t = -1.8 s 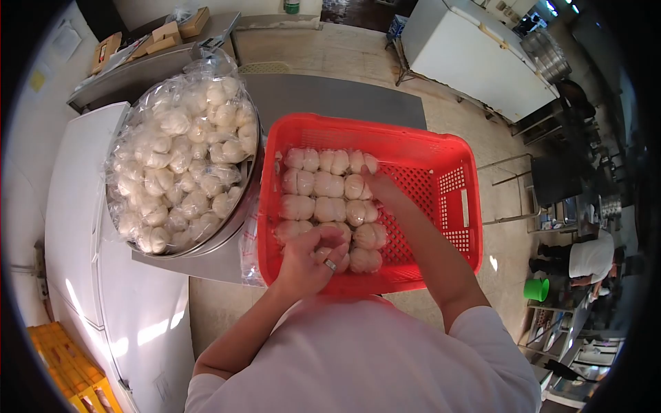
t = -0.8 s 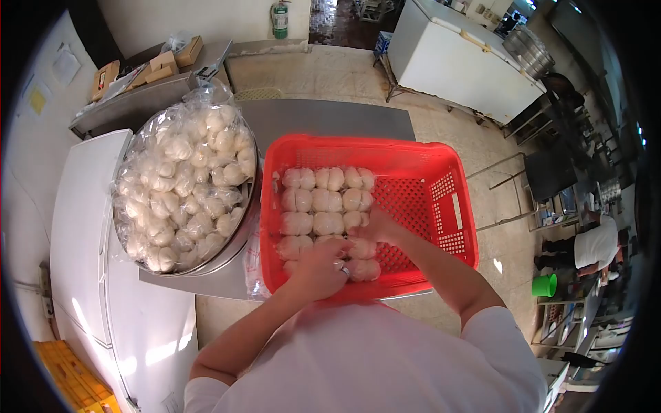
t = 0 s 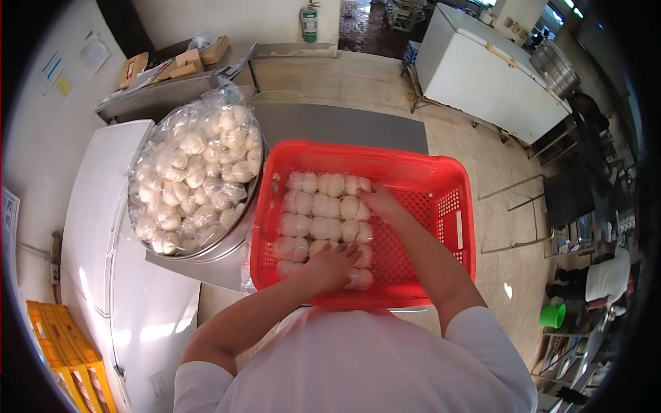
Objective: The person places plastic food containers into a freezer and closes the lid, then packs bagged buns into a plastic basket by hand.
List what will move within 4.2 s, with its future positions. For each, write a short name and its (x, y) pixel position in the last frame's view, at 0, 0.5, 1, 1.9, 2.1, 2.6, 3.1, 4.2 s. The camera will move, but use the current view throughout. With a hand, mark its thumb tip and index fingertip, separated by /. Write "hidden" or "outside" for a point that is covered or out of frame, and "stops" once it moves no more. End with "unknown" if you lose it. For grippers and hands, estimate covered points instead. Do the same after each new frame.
white bun in clear bag: hidden (181, 221) (201, 203) (357, 248) (380, 257) (390, 278) (377, 279) (384, 280)
left hand: (346, 282)/(357, 253) (261, 252)/(259, 231) (213, 194)/(212, 187) (373, 262)/(365, 229) (371, 247)/(382, 236) (339, 279)/(348, 266) (337, 283)/(340, 278) (223, 227)/(237, 213)
right hand: (357, 188)/(358, 187) (352, 219)/(365, 218) (342, 233)/(357, 211) (358, 235)/(355, 220) (374, 274)/(376, 231) (386, 273)/(387, 271) (375, 278)/(378, 269) (328, 258)/(333, 242)

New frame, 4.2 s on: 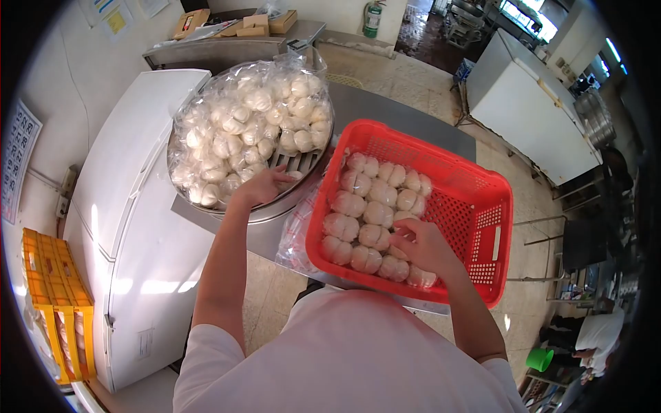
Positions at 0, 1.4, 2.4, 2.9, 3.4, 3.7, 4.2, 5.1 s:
white bun in clear bag: (288, 179) (420, 231) (445, 282) (442, 282) stops
white bun in clear bag: hidden hidden hidden hidden (219, 142) (209, 149) (360, 239) (483, 236)
left hand: (274, 190)/(292, 179) (436, 233)/(434, 215) (449, 253)/(441, 247) (432, 248)/(430, 241) (235, 138)/(220, 124) (213, 145)/(211, 140) (367, 218)/(354, 195) (487, 222)/(481, 233)
right hand: (393, 240)/(397, 226) (428, 205)/(418, 203) (442, 280)/(439, 280) (432, 286)/(432, 278) (417, 234)/(422, 212) (377, 230)/(380, 205) (351, 215)/(344, 205) (477, 248)/(494, 220)

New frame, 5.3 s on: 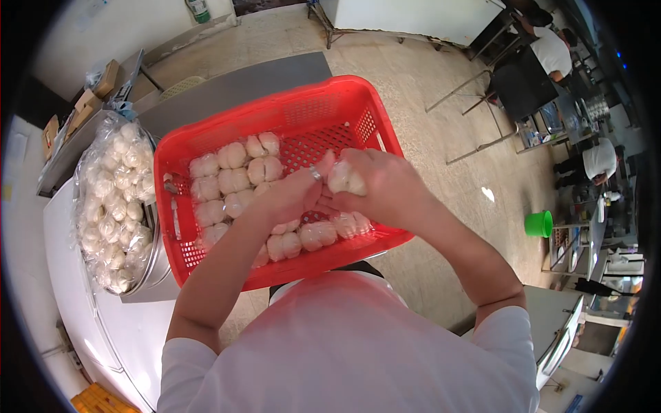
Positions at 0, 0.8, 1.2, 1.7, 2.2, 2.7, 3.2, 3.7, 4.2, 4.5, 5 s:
white bun in clear bag: (347, 178) (364, 218) stops
left hand: (336, 160)/(350, 175) (353, 233)/(350, 216) (349, 234)/(347, 215) (334, 213)/(333, 212) (258, 215)/(259, 207) (174, 237)/(177, 231) (182, 250)/(183, 246) (184, 252)/(183, 246) (181, 246)/(180, 241) (183, 245)/(180, 239) (174, 246)/(171, 238)
right hand: (340, 194)/(352, 159) (372, 223)/(372, 220) (367, 215)/(365, 213) (368, 212)/(369, 206) (331, 227)/(317, 223) (270, 224)/(285, 213) (261, 228)/(281, 206) (254, 198)/(279, 198) (250, 165)/(270, 149) (253, 168)/(258, 143) (250, 176)/(262, 134)

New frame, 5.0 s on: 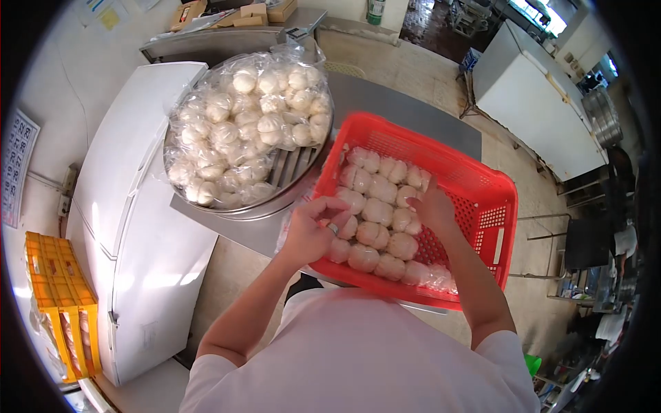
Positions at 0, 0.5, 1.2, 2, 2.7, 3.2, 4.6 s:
white bun in clear bag: hidden (248, 139) (408, 275) (475, 285) (445, 246) (424, 251) (426, 256)
left hand: (344, 216)/(344, 207) (253, 138)/(256, 135) (408, 305)/(438, 247) (483, 292)/(487, 264) (415, 254)/(420, 251) (406, 250)/(412, 245) (336, 137)/(358, 135)
right hand: (411, 200)/(437, 176) (363, 214)/(384, 192) (411, 270)/(419, 255) (479, 279)/(496, 257) (443, 242)/(446, 238) (425, 242)/(425, 242) (382, 197)/(401, 153)

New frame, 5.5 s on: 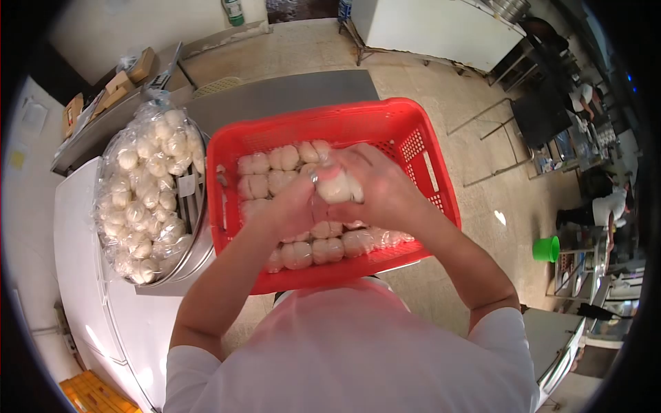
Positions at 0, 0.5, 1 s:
white bun in clear bag: (337, 186) (386, 204) (383, 213)
left hand: (333, 164)/(358, 173) (371, 223)/(367, 208) (364, 228)/(367, 212)
right hand: (338, 208)/(335, 158) (384, 205)/(388, 194) (369, 219)/(371, 203)

